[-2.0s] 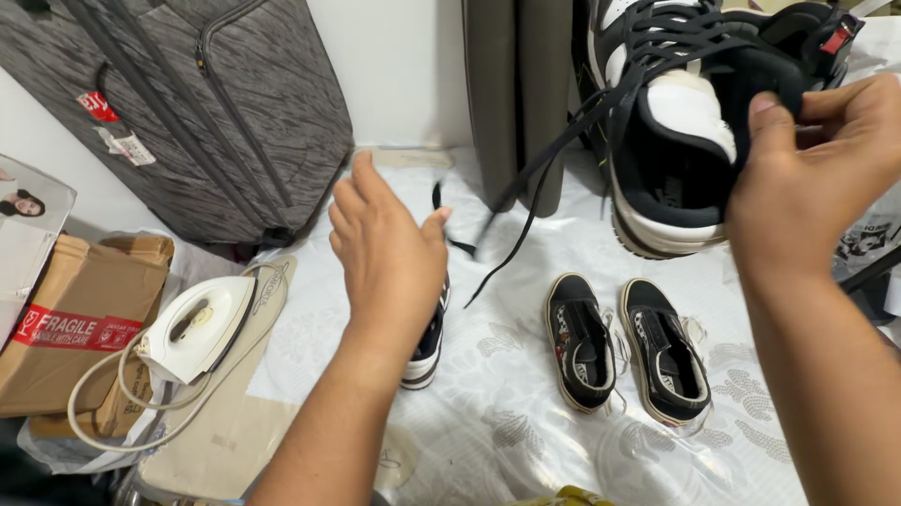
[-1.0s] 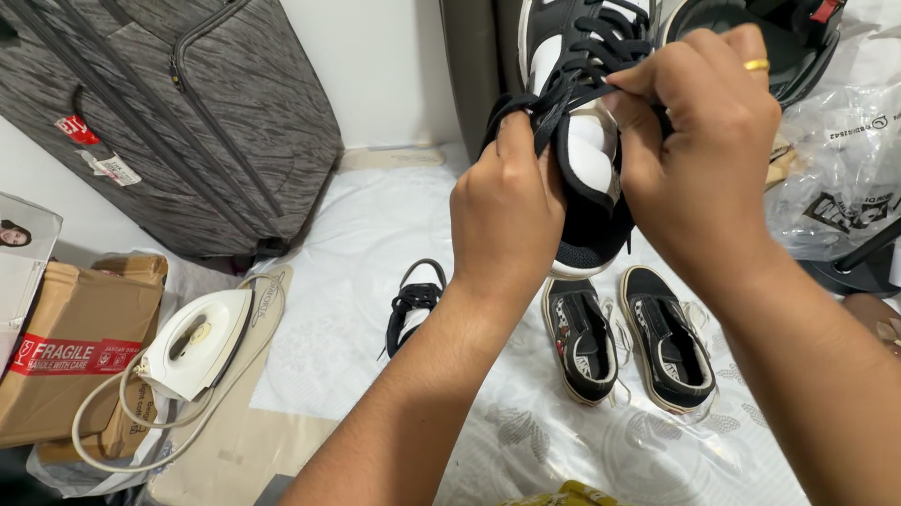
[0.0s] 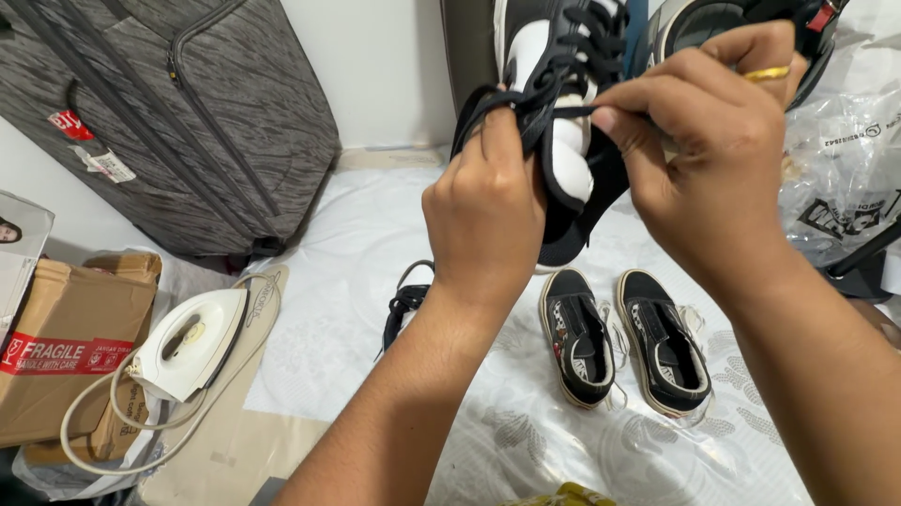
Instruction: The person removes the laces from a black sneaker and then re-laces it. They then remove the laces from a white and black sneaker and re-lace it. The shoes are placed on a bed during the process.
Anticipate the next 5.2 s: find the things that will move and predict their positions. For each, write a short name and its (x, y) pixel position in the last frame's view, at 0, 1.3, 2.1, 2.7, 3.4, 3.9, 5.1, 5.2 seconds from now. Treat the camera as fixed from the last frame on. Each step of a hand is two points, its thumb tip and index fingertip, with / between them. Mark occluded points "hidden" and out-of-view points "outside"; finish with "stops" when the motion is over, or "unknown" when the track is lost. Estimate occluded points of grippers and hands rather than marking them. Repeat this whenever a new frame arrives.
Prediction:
white and black Nike sneaker: (563, 119) (515, 151) (554, 155) (551, 159) (583, 231) (586, 261) (568, 184) (564, 179)
black shoelace: (566, 77) (522, 137) (557, 95) (539, 97) (591, 185) (591, 212) (568, 99) (575, 96)
left hand: (538, 148)/(504, 101) (477, 194)/(453, 165) (512, 168)/(504, 127) (515, 149)/(469, 67) (544, 211)/(528, 167) (548, 242)/(536, 195) (496, 125)/(504, 144) (483, 126)/(490, 144)
right hand: (605, 112)/(611, 123) (597, 158)/(601, 154) (558, 143)/(548, 118) (550, 123)/(554, 81) (594, 112)/(593, 121) (555, 131)/(553, 123) (611, 174)/(620, 173) (679, 133)/(674, 133)

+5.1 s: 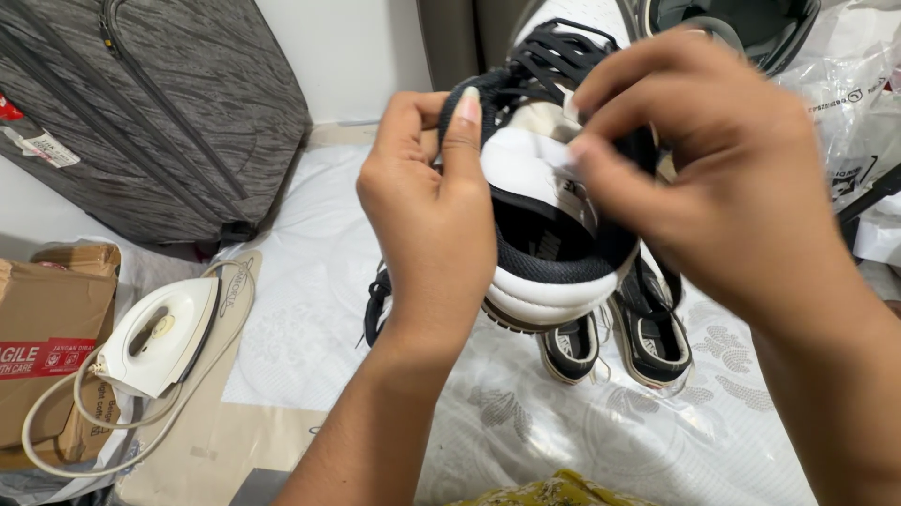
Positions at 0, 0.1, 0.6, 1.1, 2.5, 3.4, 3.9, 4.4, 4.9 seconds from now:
white and black Nike sneaker: (552, 162) (547, 155) (545, 143) (588, 123) (592, 159) (579, 155) (549, 161) (562, 172) (627, 146)
black shoelace: (549, 63) (557, 60) (539, 56) (578, 27) (592, 40) (590, 76) (496, 120) (594, 138) (604, 79)
left hand: (470, 96)/(479, 117) (454, 98)/(464, 119) (463, 119)/(464, 134) (512, 105)/(506, 68) (636, 113)/(600, 110) (585, 125)/(568, 142) (593, 198)/(550, 197) (509, 262)/(477, 281) (676, 161)/(631, 159)
right hand: (599, 149)/(608, 147) (673, 100)/(668, 100) (619, 123)/(640, 128) (680, 103)/(693, 71) (651, 114)/(677, 133) (661, 128)/(665, 115) (619, 203)/(631, 164) (680, 174)/(689, 142) (703, 170)/(722, 140)

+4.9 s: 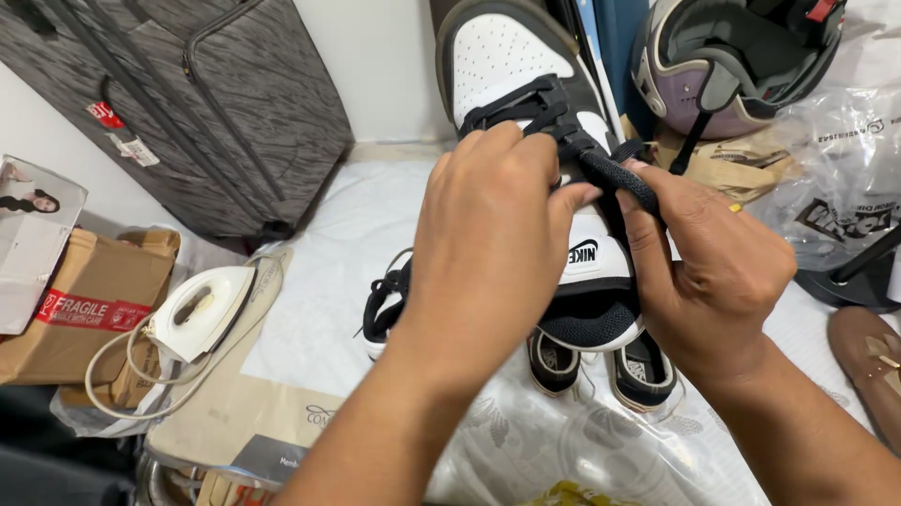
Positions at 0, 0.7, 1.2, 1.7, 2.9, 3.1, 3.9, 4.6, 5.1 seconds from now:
white and black Nike sneaker: (563, 169) (586, 165) (603, 160) (596, 155) (571, 162) (586, 162) (550, 190) (562, 175) (594, 149)
black shoelace: (528, 115) (572, 118) (586, 100) (580, 97) (563, 110) (564, 106) (525, 148) (528, 137) (555, 110)
left hand: (589, 182)/(553, 179) (495, 198)/(497, 209) (519, 172)/(476, 229) (531, 157)/(522, 241) (544, 159)/(512, 152) (538, 138)/(511, 143) (494, 196)/(477, 192) (389, 192)/(386, 217) (369, 163)/(399, 210)
right hand: (629, 192)/(638, 167) (679, 158)/(686, 148) (706, 162)/(704, 151) (682, 161)/(687, 146) (654, 158)/(665, 151) (675, 147)/(682, 131) (627, 174)/(636, 154) (642, 158)/(651, 138) (679, 137)/(688, 138)

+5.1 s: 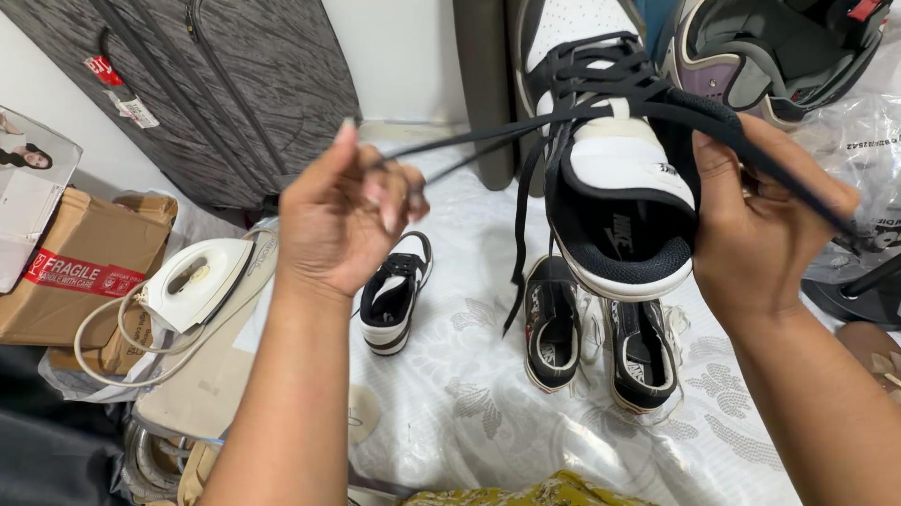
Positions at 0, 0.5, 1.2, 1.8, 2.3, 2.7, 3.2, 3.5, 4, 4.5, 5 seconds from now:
white and black Nike sneaker: (612, 141) (612, 141) (612, 159) (605, 156) (627, 156) (624, 144) (603, 148) (587, 168) (591, 180) (563, 209) (507, 213)
black shoelace: (577, 96) (597, 87) (586, 120) (598, 105) (608, 97) (617, 76) (620, 69) (582, 104) (595, 118) (559, 149) (496, 157)
left hand: (383, 140)/(411, 190) (566, 121)/(529, 151) (389, 185)/(381, 215) (573, 148)/(551, 155) (507, 115)/(474, 140) (580, 160)/(561, 173) (545, 122)/(528, 171) (552, 155)/(535, 171) (553, 157)/(540, 185) (533, 199)/(520, 216) (478, 217)/(467, 233)
right hand: (702, 132)/(712, 134) (700, 143)/(708, 135) (699, 157)/(703, 150) (686, 158)/(696, 153) (708, 141)/(712, 139) (708, 139)/(707, 134) (645, 190)/(580, 172) (597, 159)/(599, 142) (638, 129)/(656, 143) (570, 167)/(583, 170) (489, 210)/(493, 195)

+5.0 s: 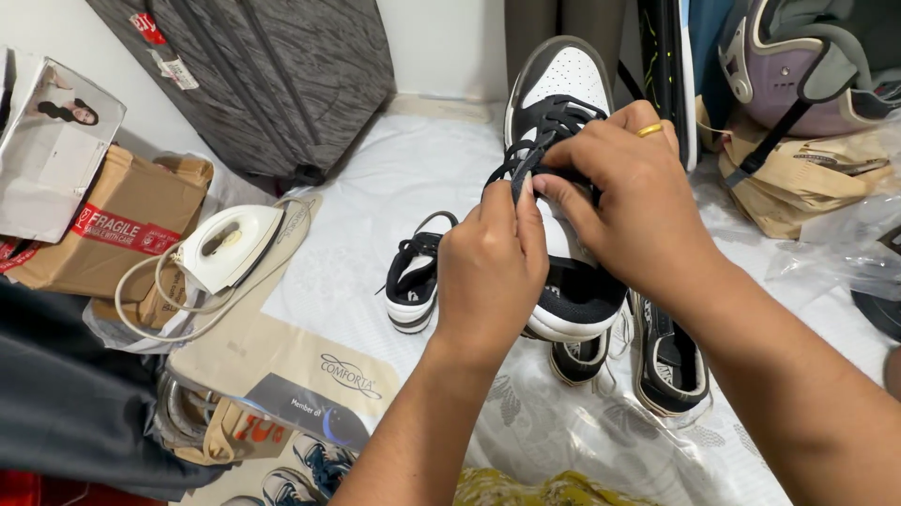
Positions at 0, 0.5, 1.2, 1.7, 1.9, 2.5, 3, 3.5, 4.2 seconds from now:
white and black Nike sneaker: (563, 190) (527, 191) (448, 210) (431, 197) (428, 195) (421, 144) (451, 137) (505, 157) (541, 152)
black shoelace: (556, 129) (545, 137) (484, 155) (434, 136) (438, 135) (409, 85) (437, 55) (534, 84) (547, 90)
left hand: (532, 193)/(517, 209) (477, 178)/(468, 206) (411, 186)/(409, 210) (403, 181)/(397, 201) (400, 179)/(395, 197) (380, 145)/(381, 171) (393, 141)/(396, 160) (449, 155)/(449, 161) (498, 162)/(491, 168)
right hand: (542, 186)/(548, 171) (657, 144)/(646, 149) (570, 180)/(581, 189) (447, 197)/(448, 162) (477, 171)/(486, 174) (510, 183)/(553, 157) (542, 109)/(544, 100) (598, 132)/(600, 107) (566, 162)/(566, 135)

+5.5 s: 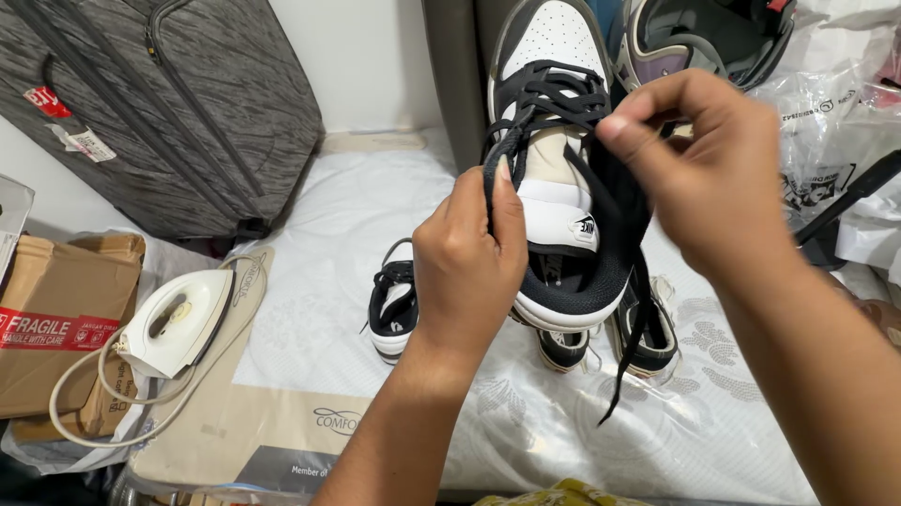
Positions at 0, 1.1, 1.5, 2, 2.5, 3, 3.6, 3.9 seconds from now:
white and black Nike sneaker: (560, 169) (546, 188) (560, 198) (555, 183) (553, 182) (582, 185) (561, 178) (577, 173)
black shoelace: (560, 105) (552, 138) (563, 147) (555, 136) (558, 140) (581, 127) (551, 127) (570, 114)
left hand: (503, 174)/(500, 195) (496, 192)/(492, 200) (507, 202)/(504, 203) (504, 193)/(500, 201) (498, 187)/(496, 203) (530, 190)/(523, 191) (507, 188)/(506, 197) (519, 184)/(519, 202)
right hand: (617, 123)/(631, 121) (650, 182)/(643, 183) (671, 159)/(684, 158) (616, 174)/(617, 148) (656, 172)/(671, 178) (629, 158)/(656, 164) (664, 135)/(706, 126) (643, 158)/(686, 195)

